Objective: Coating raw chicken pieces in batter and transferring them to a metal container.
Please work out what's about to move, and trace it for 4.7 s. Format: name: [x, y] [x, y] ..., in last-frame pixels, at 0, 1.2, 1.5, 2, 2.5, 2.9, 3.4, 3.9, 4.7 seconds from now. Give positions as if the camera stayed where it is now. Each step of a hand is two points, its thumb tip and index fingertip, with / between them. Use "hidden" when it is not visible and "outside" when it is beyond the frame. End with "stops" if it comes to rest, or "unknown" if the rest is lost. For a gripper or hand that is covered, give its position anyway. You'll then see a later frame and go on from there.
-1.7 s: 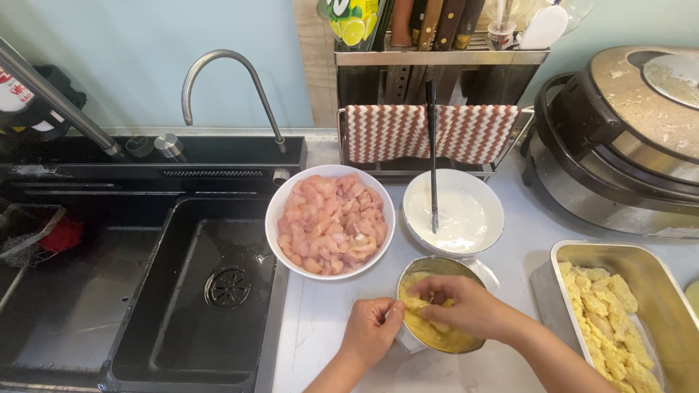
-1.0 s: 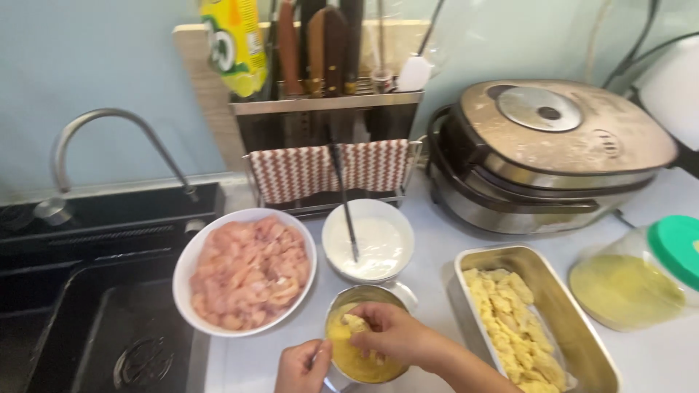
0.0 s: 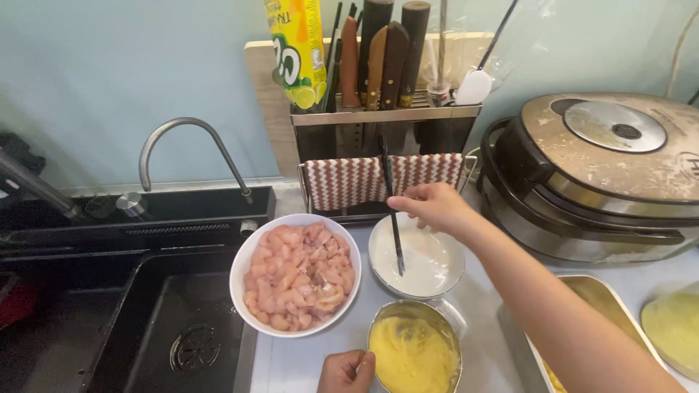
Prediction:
black chopsticks: [391, 203] [502, 242] [524, 245] [473, 267] [561, 247] [574, 249] [575, 249] stops
chicken piece: hidden [395, 248] [419, 272] [405, 268] [445, 248] [446, 248] [451, 253] [444, 249] [445, 246]
right hand: [392, 202]/[405, 201] [512, 212]/[488, 238] [487, 242]/[489, 249] [437, 272]/[447, 268] [561, 215]/[533, 245] [579, 217]/[546, 246] [569, 218]/[541, 246] [583, 214]/[550, 243] [586, 214]/[552, 242]

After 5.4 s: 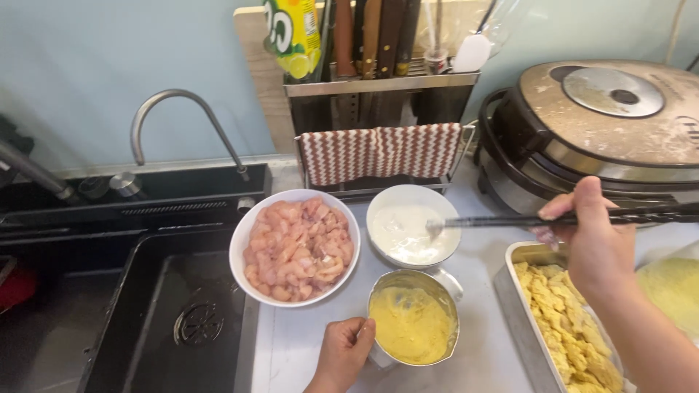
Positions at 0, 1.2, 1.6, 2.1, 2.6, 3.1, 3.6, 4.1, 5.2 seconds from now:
black chopsticks: [579, 218] [390, 172] stops
chicken piece: [434, 229] [400, 317] [403, 320] [402, 320] [401, 319] [400, 319] [399, 319] [390, 325] [392, 315]
right hand: [594, 182]/[559, 213] [390, 187]/[406, 179] [404, 316]/[401, 327] [393, 325]/[387, 290] [389, 338]/[380, 308] [398, 334]/[387, 311] [390, 336]/[384, 298] [395, 330]/[384, 310] [393, 326]/[381, 302]

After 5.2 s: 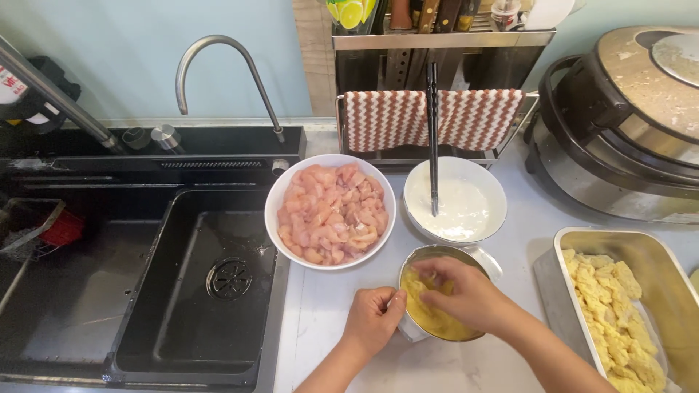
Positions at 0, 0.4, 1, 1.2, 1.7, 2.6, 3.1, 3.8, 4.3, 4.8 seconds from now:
black chopsticks: [434, 139] [434, 139] [434, 139] [434, 139] [434, 139] [545, 163] [561, 189] [556, 189] [575, 189] [635, 188]
chicken piece: [422, 288] [415, 284] [438, 275] [583, 261] hidden hidden hidden hidden hidden hidden
chicken piece: hidden hidden hidden hidden hidden hidden [438, 203] [443, 198] [444, 183] [477, 177]
left hand: [404, 294]/[391, 319] [400, 296]/[391, 319] [388, 296]/[393, 309] [388, 296]/[390, 313] [393, 296]/[395, 314] [404, 296]/[394, 318] stops
right hand: [424, 300]/[412, 275] [419, 298]/[410, 266] [449, 286]/[435, 271] [578, 262]/[562, 246] [598, 191]/[588, 189] [515, 161]/[510, 163] [584, 152]/[553, 184] [528, 176]/[523, 193] [612, 152]/[566, 183] [679, 149]/[615, 183]

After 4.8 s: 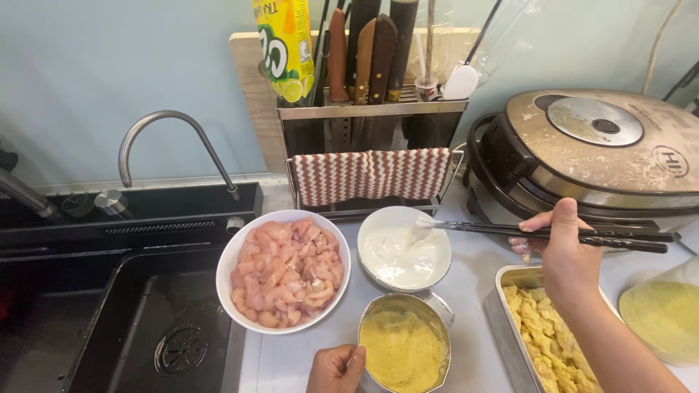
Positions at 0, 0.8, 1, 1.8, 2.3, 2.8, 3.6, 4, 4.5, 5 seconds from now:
black chopsticks: [548, 233] [557, 238] [564, 236] [566, 239] [574, 233] [570, 240] [582, 236] [484, 304] [437, 204] [382, 196]
chicken piece: [421, 228] [438, 237] [430, 231] [442, 237] [430, 232] [442, 242] [432, 234] [404, 343] [394, 334] [394, 334]
right hand: [572, 202]/[532, 230] [560, 205]/[532, 235] [582, 201]/[543, 231] [572, 205]/[540, 235] [594, 199]/[553, 228] [576, 203]/[545, 233] [611, 197]/[569, 228] [473, 281]/[470, 300] [441, 144]/[439, 193] [390, 217]/[411, 207]

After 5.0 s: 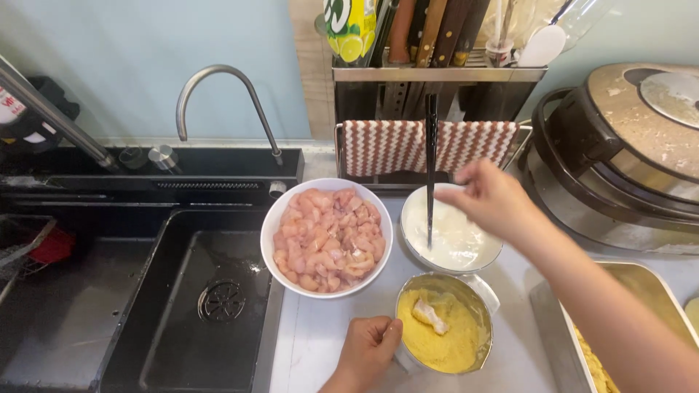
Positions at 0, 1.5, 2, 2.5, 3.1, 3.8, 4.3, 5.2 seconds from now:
chicken piece: [429, 317] [423, 322] [419, 325] [418, 321] [422, 323] [422, 321] [415, 328] [478, 297]
right hand: [440, 195]/[462, 186] [421, 340]/[415, 303] [419, 340]/[411, 310] [418, 335]/[409, 303] [425, 333]/[414, 298] [420, 334]/[413, 295] [421, 338]/[411, 317] [478, 317]/[466, 290]

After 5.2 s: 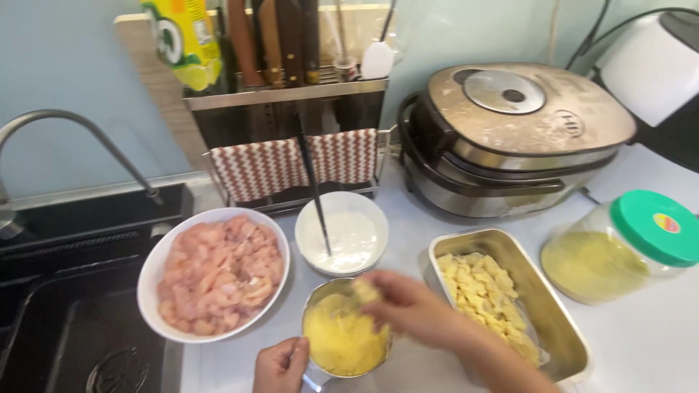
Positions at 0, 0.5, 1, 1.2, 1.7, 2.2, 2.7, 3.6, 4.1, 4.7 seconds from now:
black chopsticks: [312, 182] [312, 182] [311, 188] [339, 192] [379, 223] [418, 205] [396, 217] [463, 212] [473, 207] [475, 211]
chicken piece: [365, 290] [500, 278] hidden hidden hidden hidden hidden hidden hidden hidden
chicken piece: hidden hidden hidden hidden hidden [321, 220] [313, 224] [354, 212] [353, 212] [371, 219]
left hand: [305, 344]/[312, 353] [303, 343]/[308, 360] [311, 341]/[305, 368] [310, 342]/[308, 365] [310, 342]/[303, 369] [308, 344]/[302, 370] [308, 343]/[302, 370] [310, 342]/[310, 362] [308, 341]/[310, 361] [309, 339]/[302, 366]
right hand: [366, 308]/[356, 287] [501, 297]/[497, 264] [298, 190]/[315, 195] [312, 184]/[332, 208] [350, 224]/[347, 229] [393, 193]/[389, 201] [377, 200]/[374, 211] [464, 184]/[443, 208] [474, 179]/[449, 205] [466, 183]/[448, 208]

